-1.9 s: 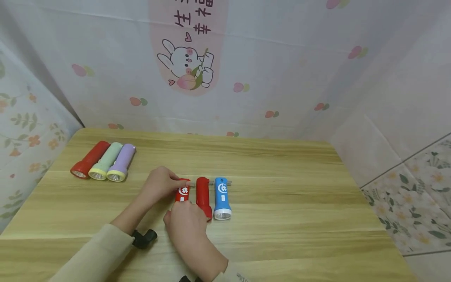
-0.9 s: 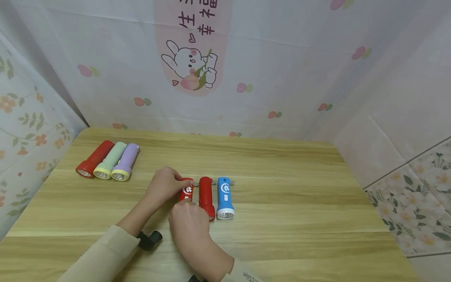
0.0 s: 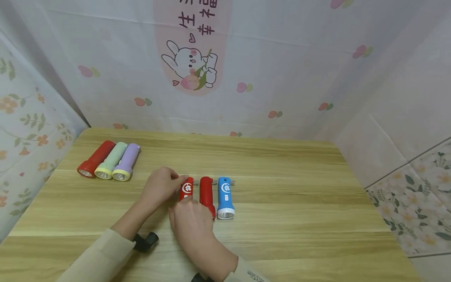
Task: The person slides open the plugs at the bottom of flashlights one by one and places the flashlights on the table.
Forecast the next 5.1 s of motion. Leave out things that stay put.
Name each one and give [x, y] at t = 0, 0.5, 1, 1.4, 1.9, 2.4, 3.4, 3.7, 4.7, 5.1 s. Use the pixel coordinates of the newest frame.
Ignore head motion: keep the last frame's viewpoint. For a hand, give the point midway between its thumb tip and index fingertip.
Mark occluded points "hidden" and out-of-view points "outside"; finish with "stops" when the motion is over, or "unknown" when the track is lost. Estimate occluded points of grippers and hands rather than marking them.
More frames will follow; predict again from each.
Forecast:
purple flashlight with yellow rim: [127, 161] [127, 161] [127, 161] [131, 161] [131, 161] [131, 160] [136, 160] [137, 160] [159, 154] [166, 152]
left hand: [184, 182] [169, 175] [146, 164] [131, 155] [129, 150] [130, 155] [133, 156] [134, 157] [158, 152] [164, 149]
right hand: [182, 211] [176, 205] [161, 204] [144, 198] [136, 188] [133, 179] [134, 178] [134, 179] [155, 168] [164, 166]

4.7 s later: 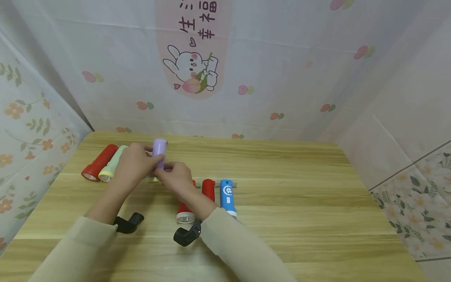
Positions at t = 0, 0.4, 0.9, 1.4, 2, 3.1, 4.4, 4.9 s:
purple flashlight with yellow rim: [159, 157] [165, 156] [179, 162] [197, 172] [207, 185] [222, 183] [221, 187] [221, 187]
left hand: [159, 155] [166, 152] [180, 154] [196, 156] [212, 166] [225, 173] [223, 176] [223, 176]
right hand: [157, 171] [166, 169] [178, 171] [196, 181] [206, 195] [219, 190] stops

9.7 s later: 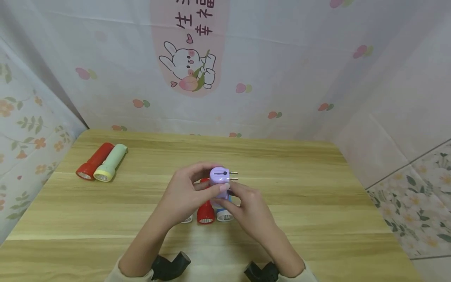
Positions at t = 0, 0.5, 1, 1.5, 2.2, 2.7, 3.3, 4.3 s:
purple flashlight with yellow rim: [220, 184] [230, 186] [240, 189] [248, 192] [249, 199] [249, 200] stops
left hand: [226, 178] [235, 172] [244, 167] [250, 172] [249, 182] [248, 186] stops
right hand: [217, 195] [224, 194] [236, 194] [245, 198] [248, 205] stops

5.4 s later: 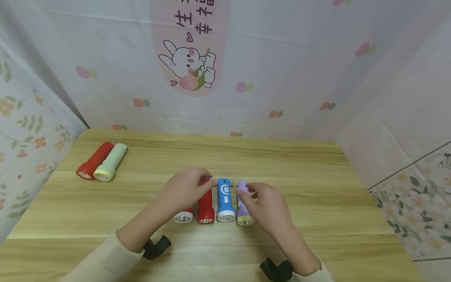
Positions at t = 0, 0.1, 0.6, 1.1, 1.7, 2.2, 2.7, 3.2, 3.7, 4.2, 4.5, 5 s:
mint green flashlight with yellow rim: [111, 161] [111, 161] [111, 161] [114, 160] [116, 161] [122, 164] [122, 164] [125, 159] [143, 157] [165, 158] [179, 166] [201, 177]
left hand: [216, 183] [207, 183] [156, 171] [114, 160] [117, 156] [121, 158] [122, 159] [125, 157] [143, 148] [167, 148] [182, 151] [208, 161]
right hand: [243, 190] [238, 191] [204, 191] [161, 187] [130, 186] unknown

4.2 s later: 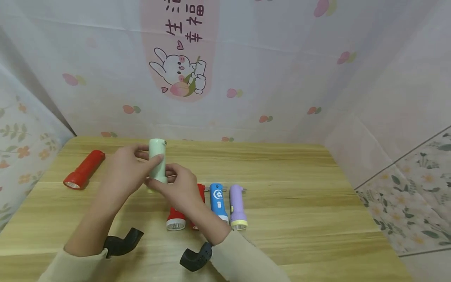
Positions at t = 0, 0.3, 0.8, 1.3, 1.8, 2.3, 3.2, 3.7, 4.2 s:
mint green flashlight with yellow rim: [157, 163] [171, 170] [193, 181] [214, 181] [220, 181] [218, 182] [213, 190] stops
left hand: [159, 153] [174, 156] [200, 165] [223, 173] [226, 178] [225, 178] [215, 174] [215, 176] [214, 178]
right hand: [155, 175] [168, 180] [191, 192] [209, 193] [215, 190] [213, 192] [210, 195] [210, 196] [209, 199]

